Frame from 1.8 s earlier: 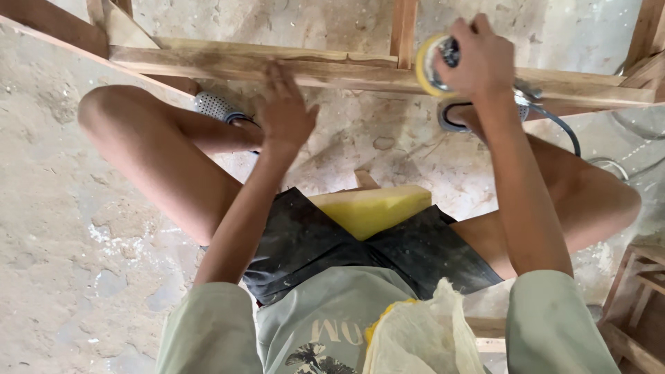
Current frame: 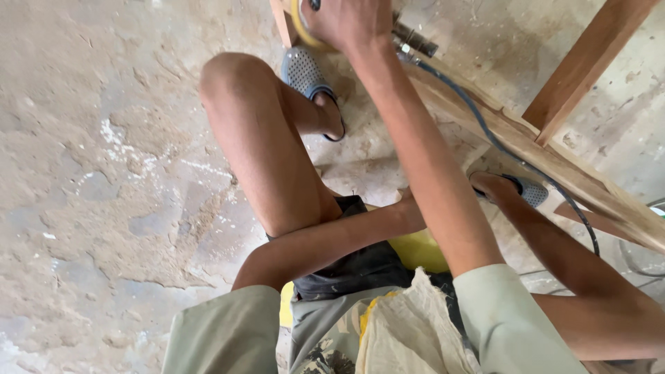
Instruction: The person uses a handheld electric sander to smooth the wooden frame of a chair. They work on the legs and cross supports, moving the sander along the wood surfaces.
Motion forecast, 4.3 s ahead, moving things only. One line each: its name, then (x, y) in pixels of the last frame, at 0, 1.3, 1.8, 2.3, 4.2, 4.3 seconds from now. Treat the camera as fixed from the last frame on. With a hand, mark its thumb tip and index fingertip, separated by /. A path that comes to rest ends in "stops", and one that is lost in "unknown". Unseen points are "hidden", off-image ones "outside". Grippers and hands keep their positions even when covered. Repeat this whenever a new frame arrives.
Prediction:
handheld orbital sander with yellow pad: (320, 17) (596, 98) (596, 96) (597, 94) (568, 99) (584, 117)
left hand: (430, 213)/(437, 193) (661, 108)/(656, 77) unknown
right hand: outside (585, 86)/(601, 84) unknown

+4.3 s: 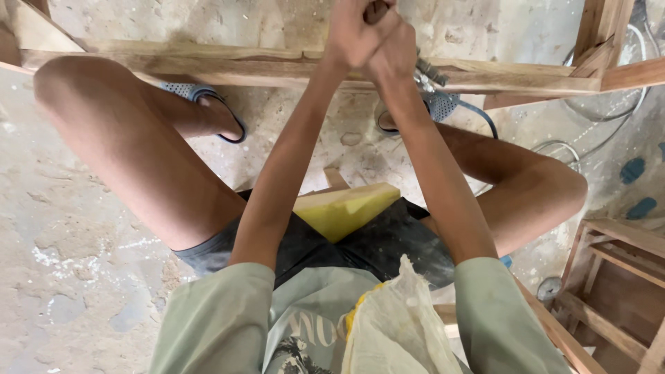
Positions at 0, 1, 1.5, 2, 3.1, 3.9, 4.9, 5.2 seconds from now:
handheld orbital sander with yellow pad: (379, 44) hidden hidden (354, 25) hidden outside outside outside

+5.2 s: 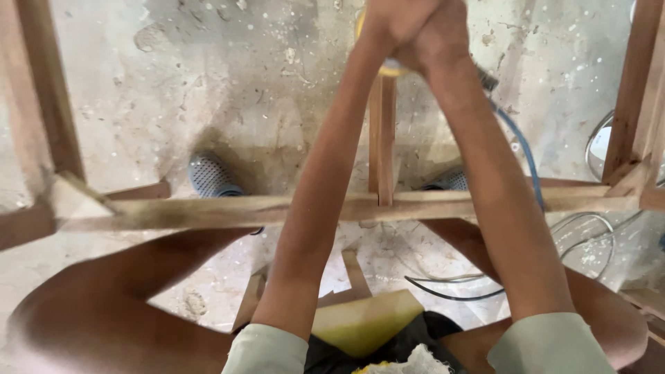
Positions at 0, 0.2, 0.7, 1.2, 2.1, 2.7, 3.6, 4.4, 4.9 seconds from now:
handheld orbital sander with yellow pad: (393, 39) (393, 39) (395, 38) (376, 179) (546, 172) (570, 172) (527, 171) (517, 180) (526, 191)

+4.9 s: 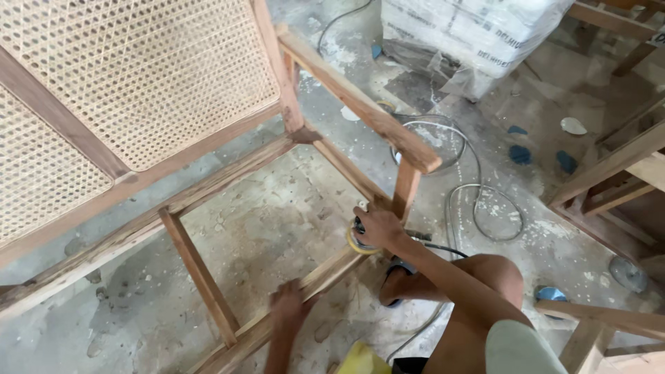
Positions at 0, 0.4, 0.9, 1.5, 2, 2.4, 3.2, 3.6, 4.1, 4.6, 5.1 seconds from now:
handheld orbital sander with yellow pad: (363, 234) (342, 246) (370, 236) (346, 259) (306, 249) (320, 240) (279, 269) (317, 256) (197, 346) (180, 345) (282, 284)
left hand: (315, 297)/(296, 283) (267, 332)/(247, 315) (243, 327)/(229, 323) outside (165, 318)/(142, 326) (173, 326)/(149, 324) (206, 330)/(183, 315) outside/(166, 360) outside/(80, 366) (170, 328)/(168, 325) (261, 333)/(242, 296)
right hand: (354, 230)/(356, 208) (339, 249)/(334, 225) (359, 230)/(361, 206) (343, 255)/(346, 235) (301, 248)/(304, 226) (310, 235)/(317, 215) (269, 269)/(270, 240) (308, 254)/(316, 234) (186, 345)/(189, 313) (173, 346)/(183, 335) (276, 285)/(281, 258)

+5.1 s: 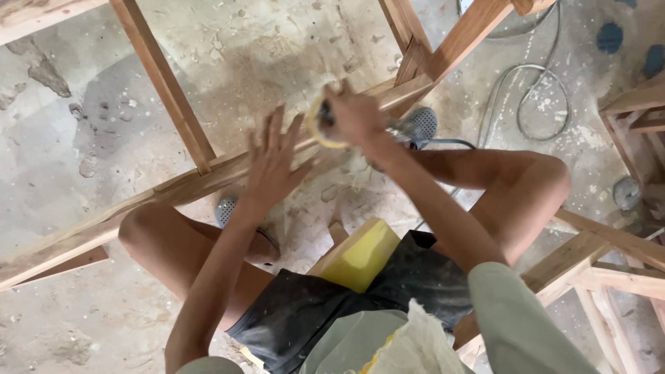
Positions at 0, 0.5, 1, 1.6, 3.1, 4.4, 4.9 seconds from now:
handheld orbital sander with yellow pad: (330, 119) (349, 105) (249, 154) (372, 91) (387, 90) (402, 45) (400, 23)
left hand: (310, 157)/(296, 114) (219, 168)/(197, 145) (184, 184)/(178, 155) (209, 171)/(195, 138) (334, 132)/(319, 110) (289, 126)/(281, 140) (288, 133)/(282, 151)
right hand: (325, 119)/(333, 91) (339, 100)/(351, 77) (241, 156)/(237, 123) (362, 85)/(380, 60) (378, 86)/(393, 60) (394, 32)/(415, 14) unknown

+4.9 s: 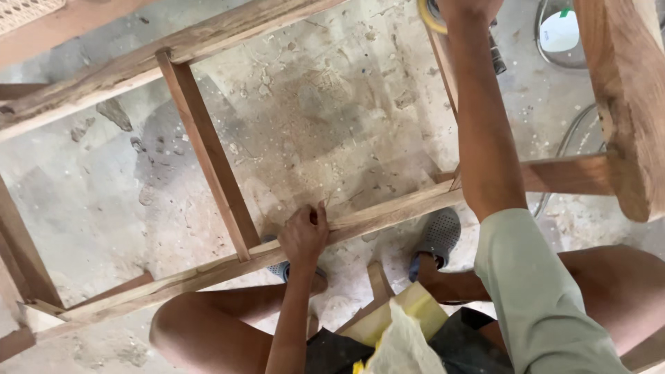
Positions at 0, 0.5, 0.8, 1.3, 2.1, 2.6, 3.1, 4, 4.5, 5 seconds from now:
handheld orbital sander with yellow pad: (453, 83) (453, 54) (462, 87) (470, 68) outside outside outside (473, 30) (456, 28) (440, 26)

